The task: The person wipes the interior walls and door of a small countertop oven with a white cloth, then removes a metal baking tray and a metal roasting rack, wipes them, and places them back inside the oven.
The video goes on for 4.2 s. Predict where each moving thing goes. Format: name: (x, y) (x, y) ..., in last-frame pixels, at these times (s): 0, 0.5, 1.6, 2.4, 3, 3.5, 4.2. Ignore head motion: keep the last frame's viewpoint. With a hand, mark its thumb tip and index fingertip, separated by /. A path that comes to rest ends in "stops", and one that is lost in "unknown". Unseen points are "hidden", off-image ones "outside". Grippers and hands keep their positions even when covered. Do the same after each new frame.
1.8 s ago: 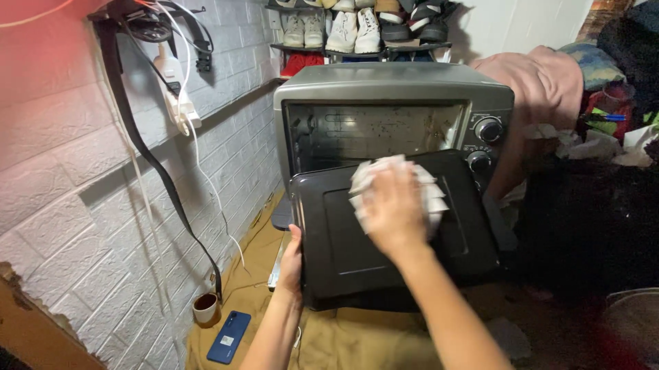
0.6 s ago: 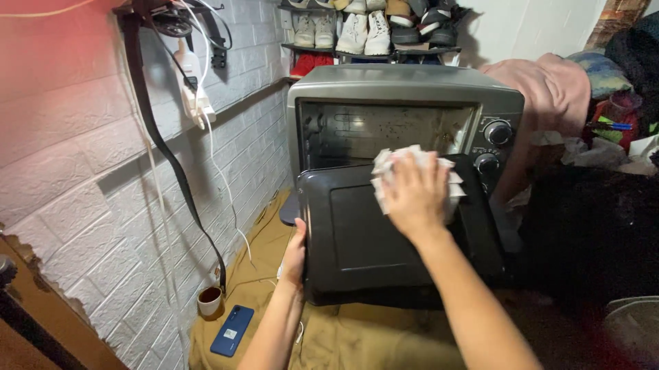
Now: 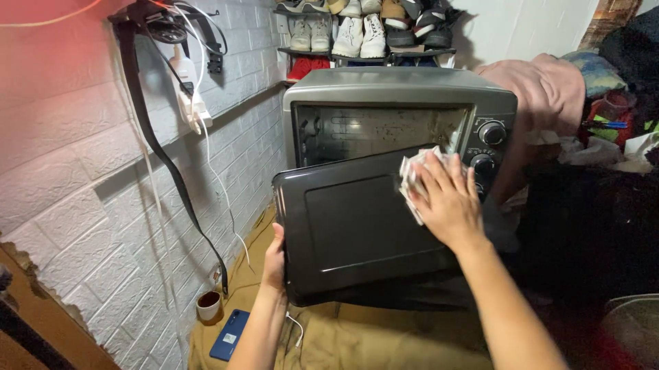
black metal baking tray: (373, 224) (366, 210) (392, 228) (374, 203) (384, 204) (369, 211) (373, 220)
white cleaning cloth: (428, 185) (354, 239) (323, 255) (338, 272) (368, 262) (450, 229) (433, 178)
left hand: (275, 224)/(311, 219) (273, 228)/(302, 218) (293, 228)/(326, 225) (280, 222)/(310, 219) (289, 217)/(316, 213) (275, 221)/(305, 219) (276, 226)/(306, 217)
right hand: (411, 192)/(418, 163) (338, 274)/(325, 241) (309, 282)/(292, 252) (331, 285)/(308, 284) (347, 279)/(349, 274) (445, 238)/(434, 237) (424, 167)/(438, 135)

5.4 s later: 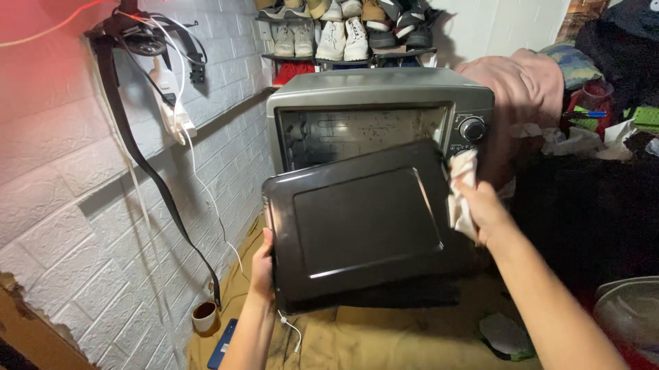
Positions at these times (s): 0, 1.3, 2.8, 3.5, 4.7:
black metal baking tray: (369, 226) (373, 264) (402, 275) (360, 259) (348, 282)
white cleaning cloth: (463, 195) (425, 197) (371, 184) (436, 178) (451, 236)
left hand: (264, 229)/(297, 224) (266, 240)/(299, 241) (304, 206)/(338, 223) (299, 203)/(319, 209) (299, 213)/(314, 226)
right hand: (456, 181)/(454, 185) (401, 186)/(397, 194) (353, 156)/(354, 170) (446, 152)/(437, 155) (436, 218)/(418, 217)

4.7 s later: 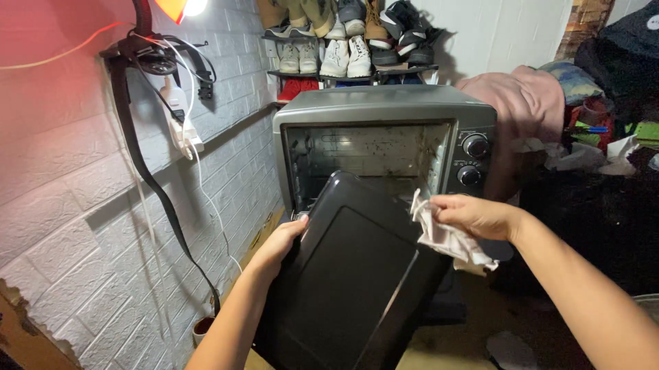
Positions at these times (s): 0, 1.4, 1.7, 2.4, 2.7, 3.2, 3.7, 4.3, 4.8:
black metal baking tray: (350, 283) (346, 272) (368, 289) (398, 273) (386, 224) (366, 258) (398, 277) (358, 253) (416, 239)
white cleaning cloth: (449, 236) (435, 233) (419, 224) (440, 194) (487, 182) (469, 227) (375, 197) (454, 217) (364, 196)
left hand: (303, 215)/(317, 228) (309, 205)/(320, 220) (336, 217)/(344, 228) (330, 197)/(344, 220) (282, 195)/(306, 204) (277, 207)/(296, 219) (301, 214)/(322, 227) (267, 208)/(288, 220) (309, 214)/(327, 219)
right hand: (434, 220)/(418, 218) (423, 214)/(411, 215) (407, 199)/(396, 206) (436, 175)/(423, 175) (493, 160)/(480, 157) (450, 212)/(432, 211) (352, 185)/(349, 192) (430, 203)/(416, 206) (334, 196)/(329, 172)

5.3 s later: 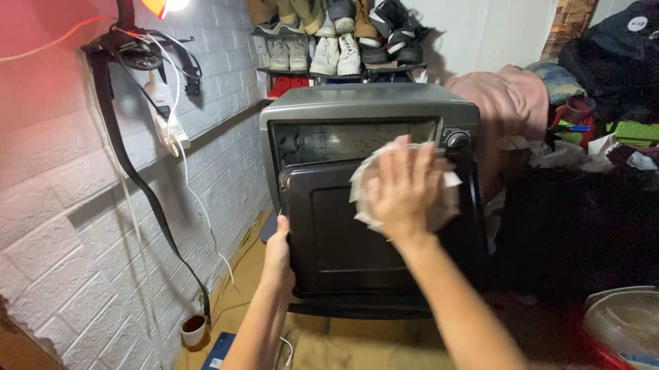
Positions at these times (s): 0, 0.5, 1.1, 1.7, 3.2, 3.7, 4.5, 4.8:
black metal baking tray: (381, 226) (369, 218) (358, 194) (379, 238) (383, 266) (377, 258) (373, 245) (365, 240)
white cleaning cloth: (404, 189) (422, 206) (424, 219) (454, 211) (338, 274) (369, 226) (336, 266) (399, 277)
left hand: (281, 217)/(305, 216) (274, 217)/(300, 215) (269, 217)/(293, 208) (241, 224)/(277, 226) (288, 241)/(323, 242) (285, 234)/(319, 235) (285, 232)/(318, 229) (276, 232)/(304, 228)
right hand: (375, 176)/(387, 148) (402, 205)/(405, 172) (399, 222)/(412, 185) (474, 195)/(459, 185) (331, 310)/(309, 284) (345, 245)/(341, 219) (321, 290)/(309, 273) (387, 296)/(373, 281)

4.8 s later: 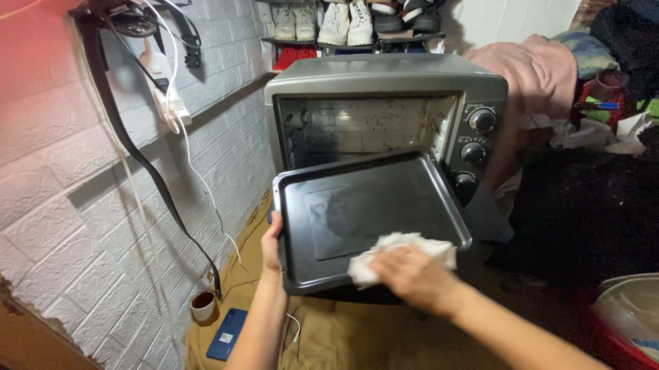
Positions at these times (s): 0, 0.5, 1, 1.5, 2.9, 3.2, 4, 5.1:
black metal baking tray: (367, 220) (380, 217) (355, 227) (362, 227) (383, 271) (370, 219) (359, 247) (349, 265)
white cleaning cloth: (402, 258) (339, 273) (421, 256) (441, 206) (471, 230) (457, 220) (418, 177) (408, 192)
left hand: (274, 211)/(303, 206) (278, 208)/(309, 202) (258, 216)/(289, 211) (258, 217)/(292, 215) (293, 201)/(318, 207) (271, 200)/(317, 187) (308, 242)/(310, 224) (302, 256)/(307, 233)
right hand: (388, 277)/(374, 262) (316, 294)/(317, 283) (432, 271)/(428, 259) (440, 203)/(450, 173) (448, 234)/(422, 212) (436, 214)/(429, 196) (412, 159)/(429, 150) (391, 189)/(393, 185)

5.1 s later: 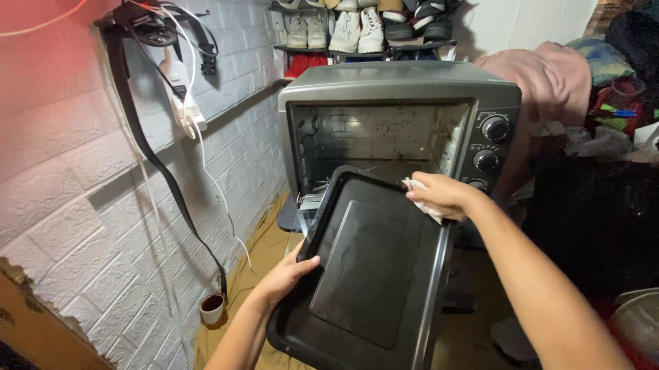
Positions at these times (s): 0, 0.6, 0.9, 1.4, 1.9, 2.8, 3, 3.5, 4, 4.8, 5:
black metal baking tray: (364, 271) (366, 268) (358, 260) (377, 246) (365, 240) (384, 239) (384, 233) (376, 218) (370, 197) (375, 186) (379, 180)
white cleaning cloth: (425, 200) (430, 204) (448, 178) (392, 182) (383, 209) (481, 249) (516, 277) (456, 294) (452, 267) (449, 239) (449, 229)
left hand: (318, 260)/(323, 238) (320, 257)/(326, 237) (313, 249)/(317, 230) (319, 237)/(328, 224) (299, 228)/(323, 225) (328, 241)/(329, 226) (351, 246)/(335, 232) (375, 245)/(342, 248) (248, 213)/(260, 212) (286, 195)/(299, 191) (294, 187)/(306, 183)
right hand: (408, 197)/(410, 193) (411, 200)/(425, 196) (452, 164)/(452, 163) (363, 203)/(364, 178) (376, 242)/(365, 214) (482, 246)/(485, 249) (500, 240)/(499, 254) (451, 250)/(442, 249) (461, 224)/(443, 226) (456, 196)/(440, 201) (459, 185)/(441, 187)

